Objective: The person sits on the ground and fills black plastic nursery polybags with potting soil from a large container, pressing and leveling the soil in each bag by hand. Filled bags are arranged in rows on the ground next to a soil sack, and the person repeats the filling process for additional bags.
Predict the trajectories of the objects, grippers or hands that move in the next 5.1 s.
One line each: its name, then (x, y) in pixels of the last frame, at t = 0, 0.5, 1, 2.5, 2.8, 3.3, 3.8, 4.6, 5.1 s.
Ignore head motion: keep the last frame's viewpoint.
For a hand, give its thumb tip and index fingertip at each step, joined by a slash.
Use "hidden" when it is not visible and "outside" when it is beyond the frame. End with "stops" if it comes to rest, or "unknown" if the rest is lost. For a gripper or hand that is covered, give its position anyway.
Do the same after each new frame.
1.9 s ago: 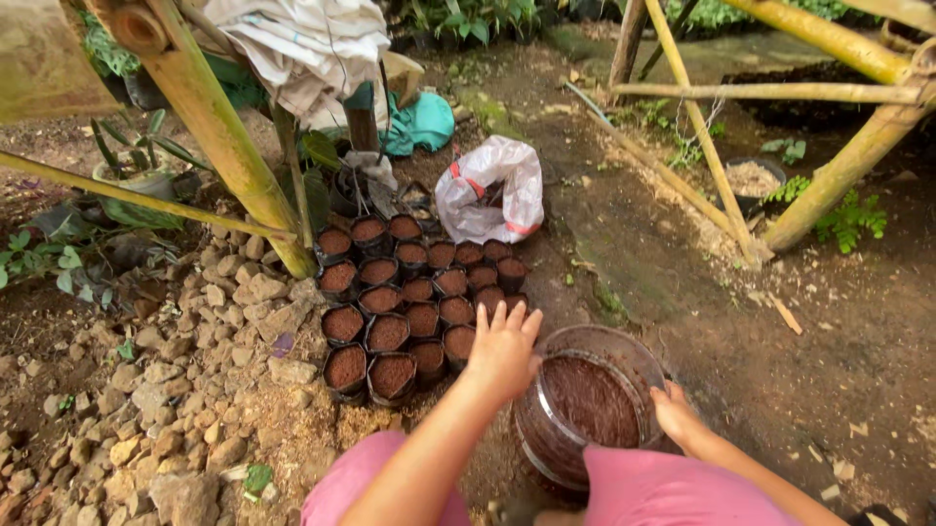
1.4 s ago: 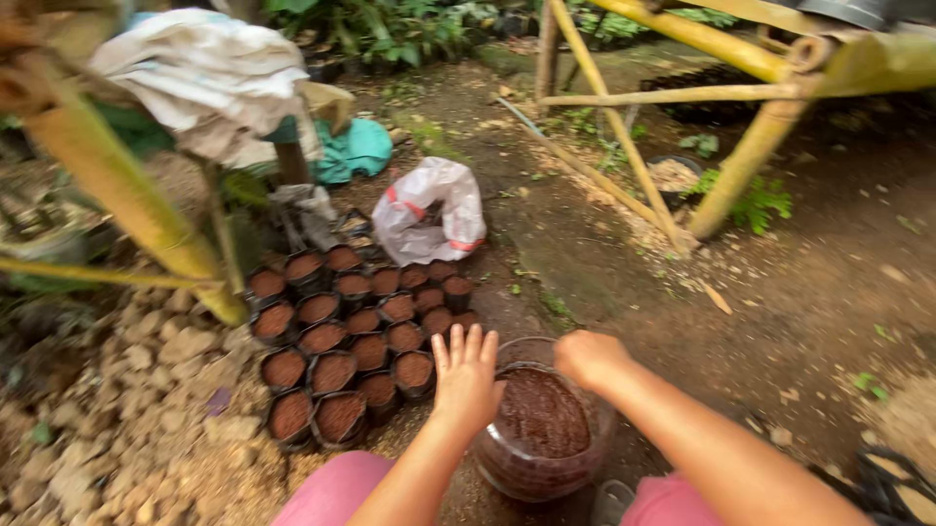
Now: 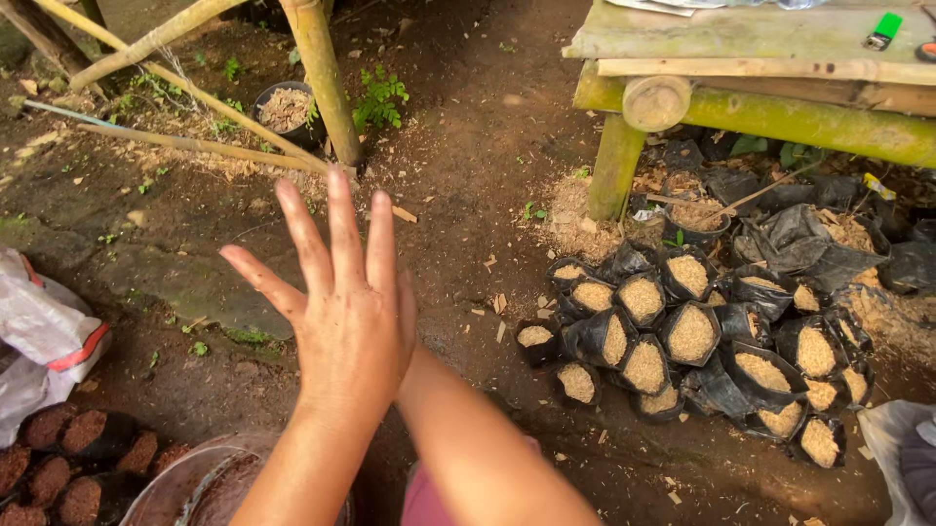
black plastic nursery polybag: (601, 339) (601, 339) (591, 341) (209, 524) (209, 491) (209, 504) (219, 484) (113, 504) (151, 461)
left hand: (394, 286)/(378, 207) (464, 427)/(452, 375) (443, 443)/(425, 398) (225, 467)/(297, 426) (223, 464)/(295, 436) (214, 476)/(291, 429) (208, 468)/(276, 420) outside/(164, 461) (142, 452)/(221, 408)
right hand: (302, 364)/(302, 342) (607, 331)/(630, 339) (605, 318)/(621, 315) (259, 444)/(262, 426) (267, 512)/(271, 498) (253, 520)/(254, 502) (275, 450)/(249, 447) (298, 469)/(292, 473) (279, 481)/(261, 467)

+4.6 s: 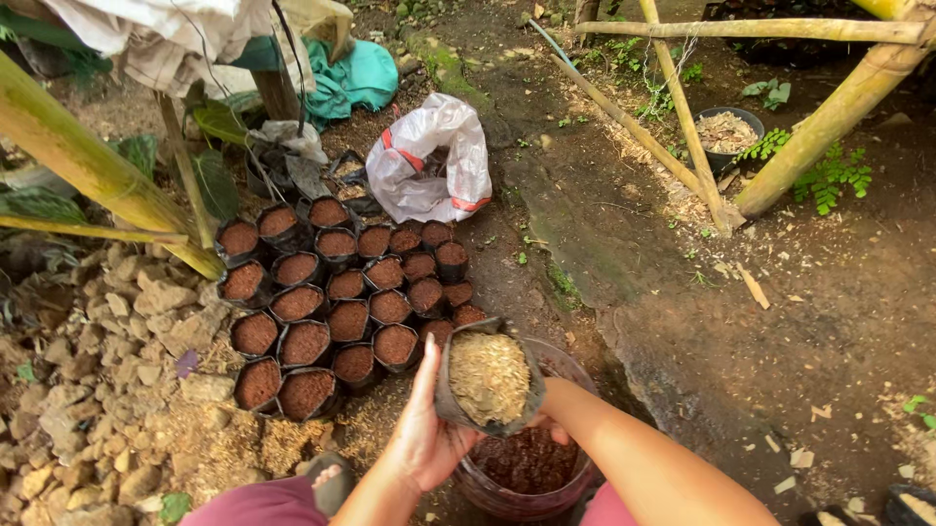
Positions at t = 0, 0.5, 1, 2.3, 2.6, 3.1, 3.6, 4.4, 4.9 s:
black plastic nursery polybag: (490, 378) (535, 373) (505, 364) (508, 369) (517, 371) stops
left hand: (424, 343)/(489, 354) (481, 334)/(533, 350) (448, 331)/(499, 337) (455, 348)/(502, 345) (471, 360)/(509, 349) (460, 360)/(515, 355) (471, 362)/(526, 359) (465, 359)/(518, 355) (467, 353)/(524, 357)
right hand: (509, 423)/(499, 417) (485, 410)/(479, 386) (468, 408)/(474, 373) (584, 371)/(571, 342) (518, 370)/(525, 338) (526, 420)/(526, 375) (541, 397)/(533, 372) (504, 429)/(511, 414) (554, 423)/(500, 404)

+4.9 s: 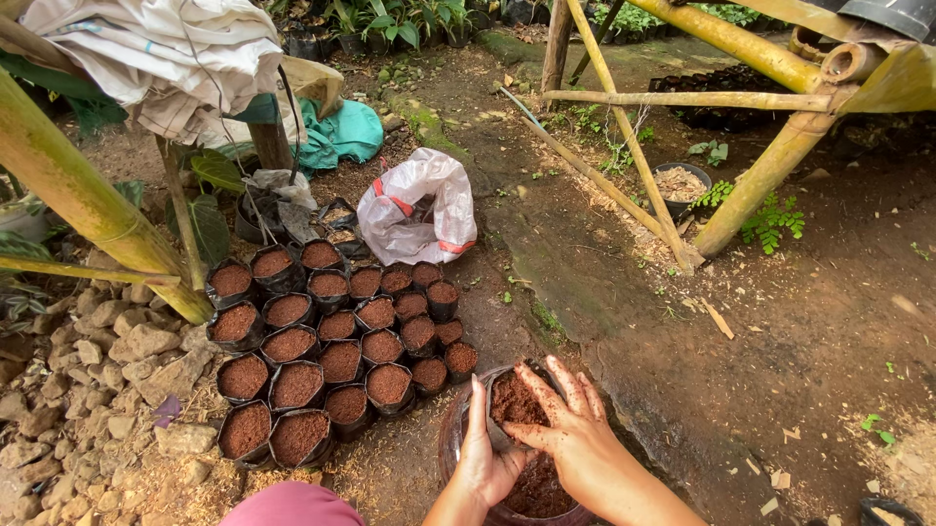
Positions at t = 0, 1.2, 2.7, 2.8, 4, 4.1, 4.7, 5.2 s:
black plastic nursery polybag: (516, 405) (521, 396) (535, 415) (534, 416) (558, 424) (556, 424) (536, 405) (561, 407)
left hand: (470, 381)/(520, 386) (464, 377)/(504, 372) (483, 386)/(536, 390) (482, 385)/(540, 392) (502, 390)/(562, 399) (500, 390)/(556, 401) (481, 390)/(540, 385) (492, 385)/(557, 386)
right hand: (557, 445)/(504, 429) (552, 493)/(518, 454) (521, 471)/(513, 394) (517, 475)/(508, 396) (565, 385)/(561, 370) (564, 382)/(558, 369) (566, 374)/(560, 348) (590, 380)/(594, 381)

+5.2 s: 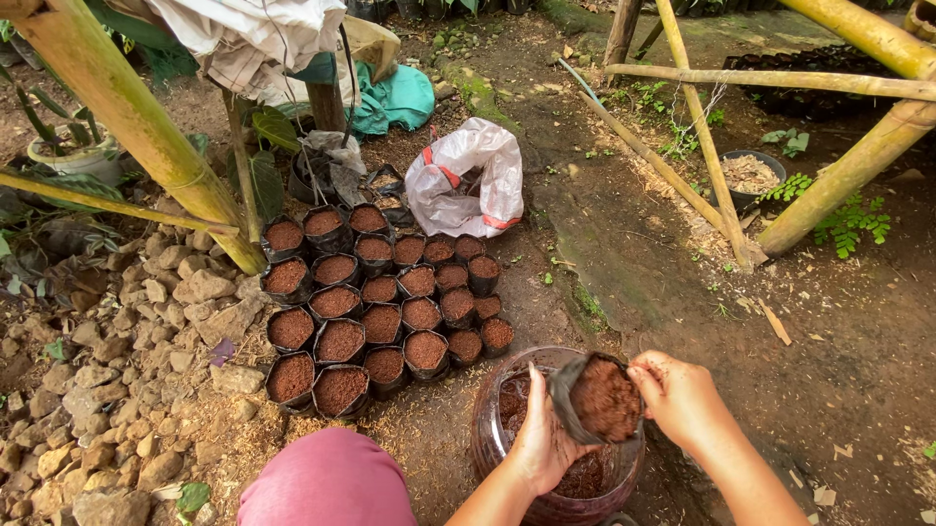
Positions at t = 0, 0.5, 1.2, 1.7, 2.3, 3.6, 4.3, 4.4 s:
black plastic nursery polybag: (597, 399) (588, 413) (575, 396) (581, 401) (569, 396) (555, 395) (562, 403) (559, 394)
left hand: (529, 368)/(595, 376) (537, 364)/(601, 384) (520, 360)/(587, 370) (529, 365)/(587, 377) (512, 358)/(572, 367) (503, 357)/(558, 370) (511, 358)/(569, 375) (501, 359)/(554, 365)
right hand: (631, 374)/(634, 376) (613, 376)/(607, 363) (614, 413)/(592, 361) (574, 429)/(565, 378) (571, 468)/(554, 412) (532, 480)/(525, 397) (577, 412)/(563, 370) (618, 372)/(615, 367)

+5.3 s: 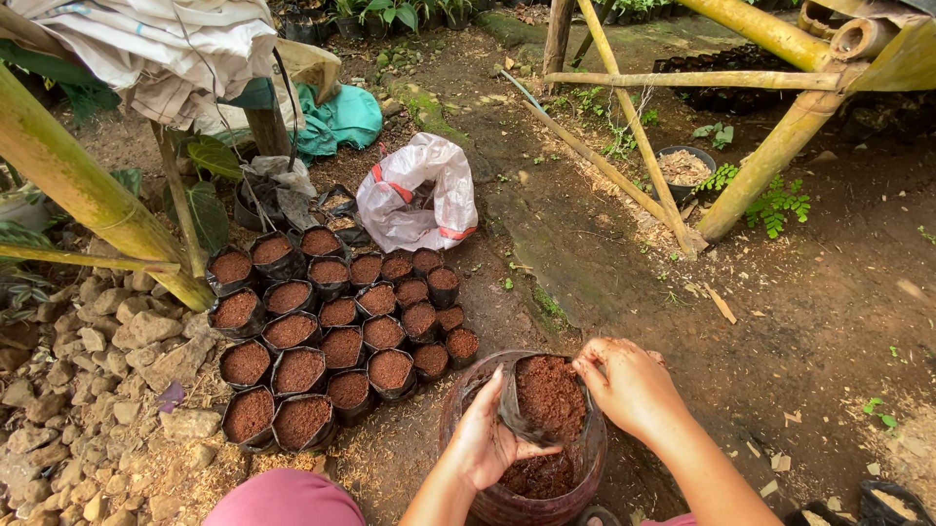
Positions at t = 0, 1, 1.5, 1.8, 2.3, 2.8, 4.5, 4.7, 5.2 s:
black plastic nursery polybag: (544, 400) (533, 392) (526, 390) (527, 392) (524, 394) (514, 396) (575, 434) (594, 448) (595, 456)
left hand: (495, 368)/(533, 376) (485, 360)/(535, 362) (475, 358)/(529, 360) (478, 360)/(527, 361) (478, 359)/(519, 359) (468, 356)/(518, 364) (541, 386)/(589, 409) (577, 408)/(621, 441) unknown
right hand: (578, 366)/(588, 366) (592, 382)/(537, 351) (566, 392)/(535, 354) (537, 403)/(524, 361) (507, 438)/(497, 372) (500, 487)/(484, 405) (616, 466)/(597, 434) (633, 493)/(620, 459) unknown

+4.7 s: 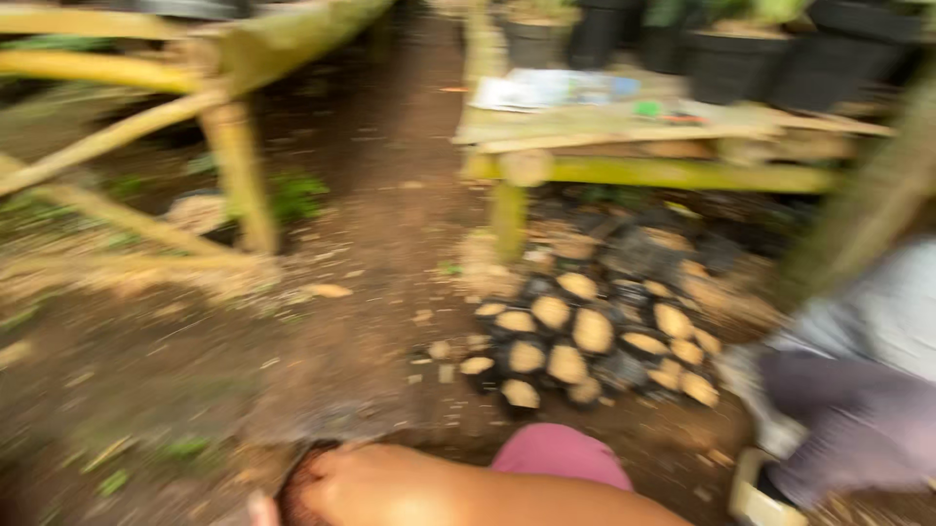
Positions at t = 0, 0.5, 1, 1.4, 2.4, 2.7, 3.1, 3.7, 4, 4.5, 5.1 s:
black plastic nursery polybag: (310, 489) (317, 494) (324, 498) (313, 494) outside outside outside outside outside outside (232, 525)

